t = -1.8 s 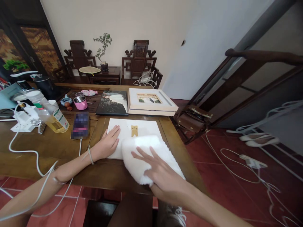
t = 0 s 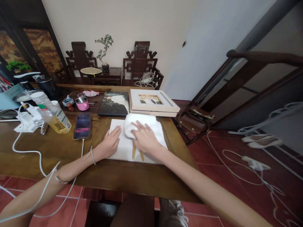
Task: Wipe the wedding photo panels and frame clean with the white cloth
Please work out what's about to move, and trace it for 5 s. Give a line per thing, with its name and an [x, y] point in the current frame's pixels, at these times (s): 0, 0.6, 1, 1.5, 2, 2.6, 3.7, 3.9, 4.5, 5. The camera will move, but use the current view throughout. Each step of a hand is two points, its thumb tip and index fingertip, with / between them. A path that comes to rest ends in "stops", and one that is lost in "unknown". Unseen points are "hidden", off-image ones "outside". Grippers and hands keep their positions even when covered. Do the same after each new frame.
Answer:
white cloth: [143, 127] [141, 138] [125, 120] [160, 137] [158, 133] [163, 147] [153, 161] [149, 137] [147, 150] [143, 141]
right hand: [135, 139]/[130, 134] [143, 151]/[136, 149] [127, 127]/[123, 129] [169, 154]/[159, 154] [163, 148]/[156, 148] [172, 167]/[163, 168] [157, 187]/[145, 186] [149, 149]/[142, 151] [152, 172]/[140, 173] [139, 161]/[133, 159]

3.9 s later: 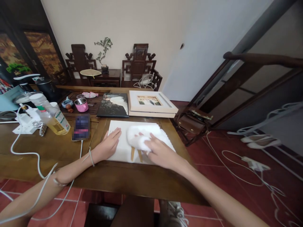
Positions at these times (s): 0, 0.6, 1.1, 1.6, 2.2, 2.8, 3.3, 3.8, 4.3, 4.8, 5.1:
white cloth: [148, 138] [146, 151] [142, 142] [138, 129] [132, 134] [152, 126] [163, 152] [156, 126] [163, 153] [156, 125] [158, 147]
left hand: [118, 140]/[123, 132] [118, 141]/[123, 133] [118, 141]/[123, 132] [117, 134]/[120, 128] [120, 140]/[124, 132] stops
right hand: [147, 150]/[141, 152] [150, 173]/[138, 174] [137, 162]/[132, 160] [128, 144]/[125, 138] [135, 142]/[133, 143] [147, 125]/[144, 127] [175, 172]/[162, 171] [154, 133]/[153, 136] [171, 170]/[170, 172] [148, 135]/[146, 135] [161, 163]/[155, 164]

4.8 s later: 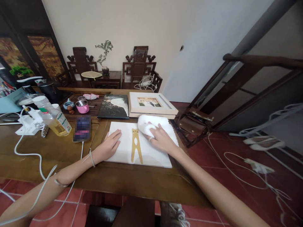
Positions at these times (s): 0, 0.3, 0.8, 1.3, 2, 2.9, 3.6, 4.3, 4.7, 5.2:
white cloth: [156, 127] [158, 149] [139, 129] [143, 138] [138, 141] [129, 123] [162, 142] [154, 125] [159, 135] [159, 142]
left hand: [120, 142]/[124, 134] [120, 142]/[124, 135] [119, 142]/[125, 134] [120, 142]/[124, 134] [117, 133]/[120, 128] [121, 143]/[125, 136] [120, 143]/[125, 136] [121, 143]/[124, 136] [120, 142]/[125, 136] [120, 142]/[124, 133]
right hand: [149, 136]/[147, 136] [161, 164]/[155, 165] [137, 145]/[129, 140] [147, 155]/[136, 152] [139, 160]/[130, 154] [128, 131]/[123, 132] [170, 157]/[161, 157] [154, 132]/[152, 134] [162, 147]/[156, 149] [171, 155]/[164, 156]

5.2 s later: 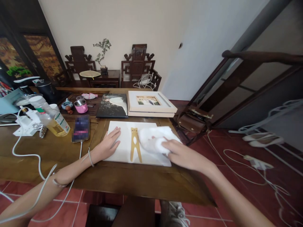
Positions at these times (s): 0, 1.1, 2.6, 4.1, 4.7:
white cloth: [158, 140] [151, 132] [135, 129] [165, 152] [154, 125]
left hand: [119, 142]/[123, 132] [119, 142]/[123, 133] [113, 130]/[116, 125] [120, 142]/[124, 134] [120, 142]/[123, 134]
right hand: [170, 153]/[163, 155] [147, 146]/[139, 143] [128, 143]/[122, 138] [177, 173]/[163, 171] [154, 137]/[147, 137]

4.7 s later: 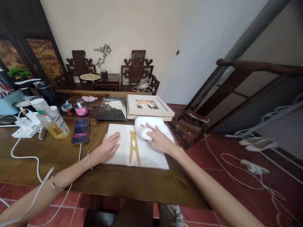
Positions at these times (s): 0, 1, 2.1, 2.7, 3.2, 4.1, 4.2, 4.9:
white cloth: [152, 129] [159, 149] [160, 160] [145, 155] [142, 129] [133, 132] [127, 144] [122, 125]
right hand: [153, 141]/[146, 140] [166, 166]/[153, 166] [178, 178]/[164, 179] [147, 179]/[135, 176] [142, 139]/[135, 139] [126, 148]/[120, 143] [122, 166]/[116, 163] [123, 131]/[119, 133]

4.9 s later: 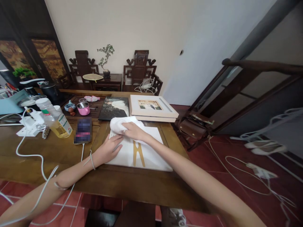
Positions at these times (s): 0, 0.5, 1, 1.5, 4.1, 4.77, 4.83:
white cloth: [125, 125] [159, 131] [160, 144] [164, 153] [179, 152] [159, 151] [163, 156]
white wedding photo panel with gold stand: [137, 147] [137, 147] [137, 147] hidden [148, 169] [112, 161] [113, 162]
right hand: [126, 131]/[122, 133] [161, 141]/[157, 143] [170, 159]/[161, 161] [174, 173]/[161, 173] [170, 142]/[159, 145] [158, 163]/[164, 168] [157, 156]/[161, 162]

